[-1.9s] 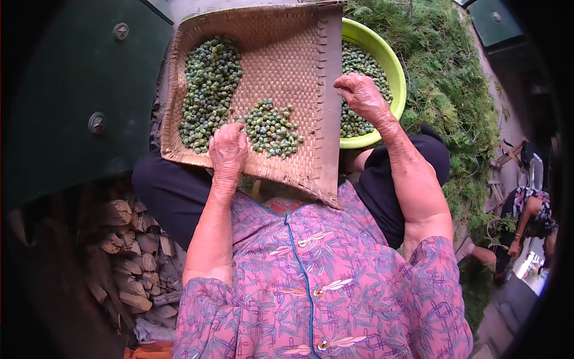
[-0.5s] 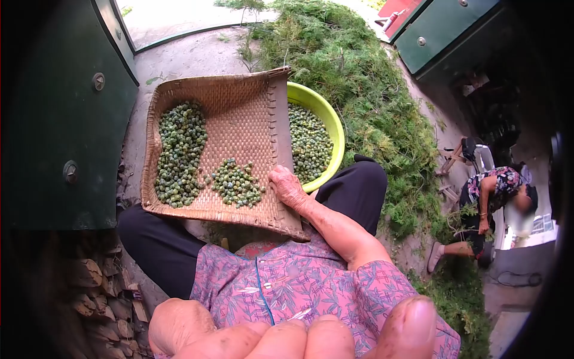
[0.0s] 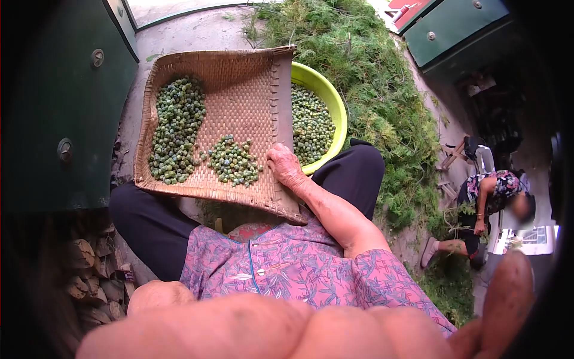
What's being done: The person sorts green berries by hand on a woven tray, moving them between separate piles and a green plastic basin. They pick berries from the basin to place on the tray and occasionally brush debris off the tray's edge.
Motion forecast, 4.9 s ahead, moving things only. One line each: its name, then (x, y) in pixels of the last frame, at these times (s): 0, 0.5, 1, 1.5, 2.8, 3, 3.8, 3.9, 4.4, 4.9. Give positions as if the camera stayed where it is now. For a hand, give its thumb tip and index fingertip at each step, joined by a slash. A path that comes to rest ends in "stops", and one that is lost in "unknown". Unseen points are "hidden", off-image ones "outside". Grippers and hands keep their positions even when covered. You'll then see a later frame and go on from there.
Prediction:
left hand: (318, 262)/(334, 232) (251, 297)/(248, 304) (361, 285)/(370, 282) (359, 275)/(366, 260) (384, 243)/(391, 201) (321, 173)/(315, 144) (214, 111)/(279, 133) (208, 108)/(277, 118) (362, 201)/(367, 194) (371, 212)/(371, 186)

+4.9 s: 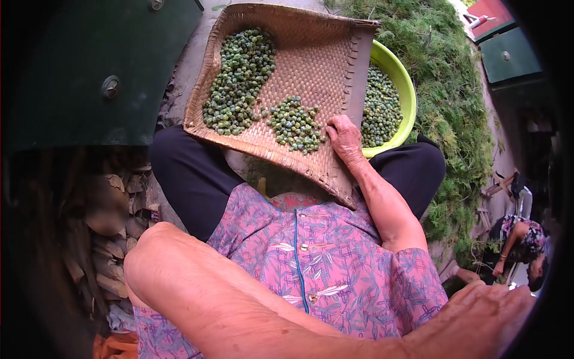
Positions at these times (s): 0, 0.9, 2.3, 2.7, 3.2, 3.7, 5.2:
left hand: (463, 240)/(468, 211) (443, 276)/(458, 206) (293, 79)/(343, 95) (260, 74)/(325, 81) (181, 101)/(202, 95) (218, 103)/(225, 99) (266, 121)/(262, 120)
right hand: (327, 128)/(330, 124) (327, 127)/(330, 124) (319, 119)/(320, 115) (331, 124)/(333, 121) (377, 110)/(378, 104) (320, 127)/(321, 123) (334, 105)/(335, 101)

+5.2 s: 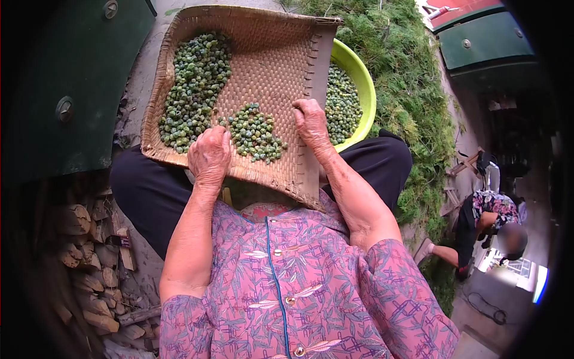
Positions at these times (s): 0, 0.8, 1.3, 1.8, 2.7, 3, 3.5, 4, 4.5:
right hand: (295, 109)/(296, 105) (269, 116)/(270, 112) (295, 115)/(295, 109) (290, 142)/(289, 135) (325, 120)/(326, 111) (297, 132)/(298, 126) (276, 150)/(274, 144) (276, 147)/(276, 142) (336, 118)/(340, 111)

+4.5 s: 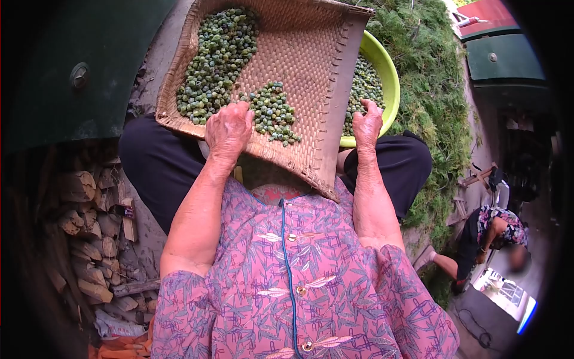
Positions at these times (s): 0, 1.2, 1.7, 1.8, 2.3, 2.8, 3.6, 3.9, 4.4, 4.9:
right hand: (360, 108)/(364, 101) (332, 108)/(333, 102) (359, 107)/(360, 98) (336, 109)/(336, 101) (306, 128)/(304, 121) (300, 133)/(299, 126) (294, 136)/(290, 132) (312, 120)/(311, 114) (291, 135)/(292, 128) (285, 140)/(286, 134)

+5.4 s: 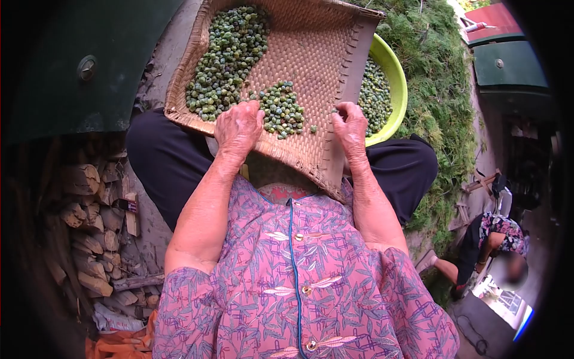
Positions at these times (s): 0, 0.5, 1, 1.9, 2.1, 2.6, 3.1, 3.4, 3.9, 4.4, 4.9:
small pile of green berries: (282, 109) (282, 109) (282, 109) (282, 109) (282, 109) (282, 109) (282, 109) (282, 109) (278, 112) (273, 118) (297, 117)
left hand: (261, 113)/(254, 112) (262, 113)/(254, 111) (262, 113)/(254, 111) (263, 113)/(255, 111) (262, 113)/(255, 111) (263, 112)/(255, 111) (262, 113)/(254, 112) (262, 113)/(254, 112) (262, 113)/(254, 111) (244, 96)/(244, 89) (244, 97)/(243, 89)
right hand: (336, 113)/(339, 108) (301, 118)/(302, 110) (306, 124)/(305, 117) (327, 105)/(329, 98) (302, 113)/(303, 107) (299, 114)/(298, 103) (360, 103)/(364, 96) (313, 91)/(314, 82) (297, 102)/(293, 95) (269, 103)/(268, 95) (268, 120)/(269, 114)

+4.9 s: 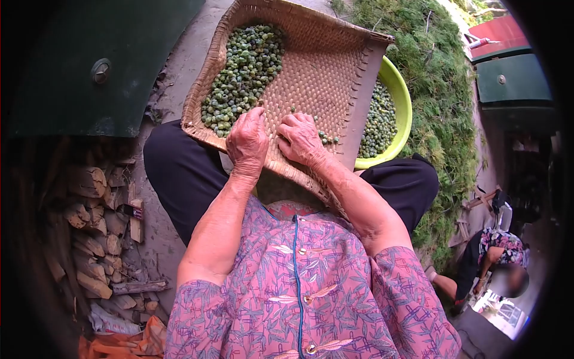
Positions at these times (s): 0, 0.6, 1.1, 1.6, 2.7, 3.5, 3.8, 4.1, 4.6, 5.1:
left hand: (261, 117)/(260, 110) (255, 113)/(254, 105) (255, 113)/(253, 103) (260, 116)/(259, 107) (268, 123)/(267, 117) (270, 125)/(268, 120) stops
right hand: (281, 140)/(282, 134) (310, 123)/(309, 117) (292, 120)/(290, 117) (303, 118)/(305, 115) (348, 125)/(349, 116) (342, 132)/(343, 127) (336, 133)/(337, 125) (333, 133)/(334, 125) (363, 128)/(364, 120) (348, 135)/(346, 127)

